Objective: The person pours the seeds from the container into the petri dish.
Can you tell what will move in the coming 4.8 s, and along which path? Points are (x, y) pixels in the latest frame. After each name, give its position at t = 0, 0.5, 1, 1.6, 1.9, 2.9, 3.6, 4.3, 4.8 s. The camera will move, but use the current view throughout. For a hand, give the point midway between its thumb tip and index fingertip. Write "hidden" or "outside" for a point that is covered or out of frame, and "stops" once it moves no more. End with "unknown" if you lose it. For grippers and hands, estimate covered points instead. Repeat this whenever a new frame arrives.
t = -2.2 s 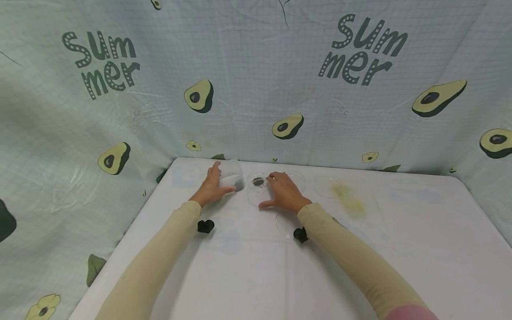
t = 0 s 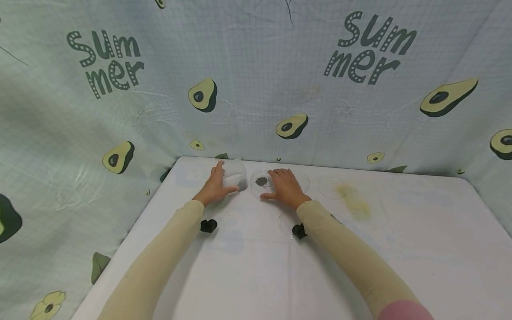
right hand: (262, 185) (262, 183) (261, 182) (261, 181) (260, 182) (259, 181) (272, 181) (284, 181) (290, 182)

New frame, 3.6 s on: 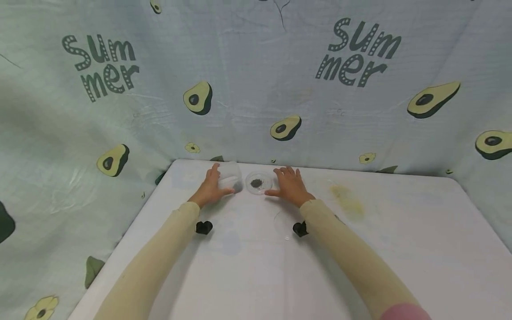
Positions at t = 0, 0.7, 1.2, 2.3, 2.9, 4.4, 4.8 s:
right hand: (266, 182) (278, 182) (285, 183) (289, 186) stops

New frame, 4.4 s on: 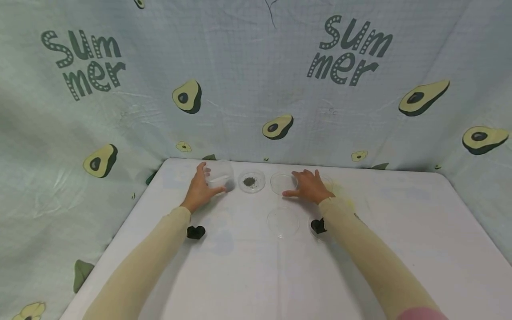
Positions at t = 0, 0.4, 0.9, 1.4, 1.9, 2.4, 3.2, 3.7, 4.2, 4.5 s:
clear plastic seed container: (219, 176) (220, 173) (228, 166) (239, 165) (247, 165) (252, 167) (258, 167) (263, 169) (267, 170) (267, 171)
left hand: (212, 174) (212, 170) (220, 164) (231, 164) (239, 164) (244, 164) (251, 164) (256, 164) (260, 165) (262, 165)

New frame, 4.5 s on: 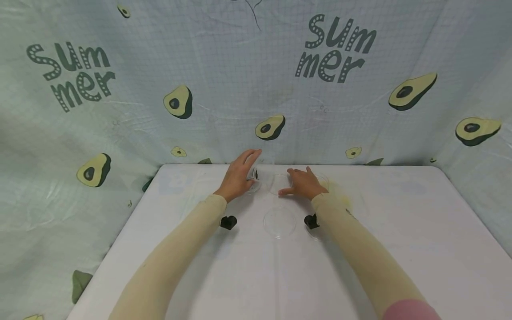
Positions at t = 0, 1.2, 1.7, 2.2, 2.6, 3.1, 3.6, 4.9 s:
clear plastic seed container: (261, 172) (266, 173) (268, 173) (270, 171) (272, 172) (274, 172) stops
left hand: (255, 166) (261, 166) (264, 167) (267, 165) (269, 166) (272, 167) stops

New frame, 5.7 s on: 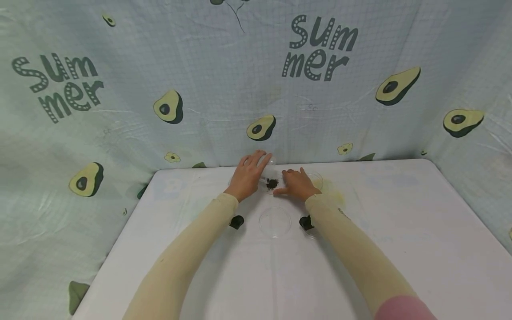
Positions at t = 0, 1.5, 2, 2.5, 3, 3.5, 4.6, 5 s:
clear plastic seed container: (265, 171) (254, 167) (249, 166) (243, 167) (238, 169) (230, 171) (216, 176) (211, 179)
left hand: (261, 164) (245, 164) (240, 165) (235, 166) (229, 167) (223, 169) (209, 176) (206, 177)

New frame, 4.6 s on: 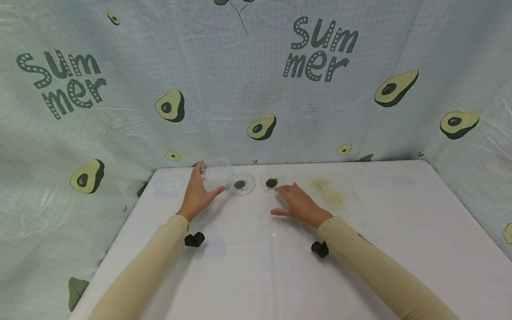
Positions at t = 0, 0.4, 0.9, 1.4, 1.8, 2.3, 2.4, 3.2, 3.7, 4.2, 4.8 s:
clear petri dish lid: (274, 221) (274, 221) (274, 221) (275, 221) (275, 221) (274, 219) (274, 218) (276, 208) (277, 202) (277, 198) (276, 194)
left hand: (210, 174) (207, 176) (203, 178) (203, 180) stops
right hand: (269, 201) (270, 207) (271, 215) (272, 219) (272, 220) unknown

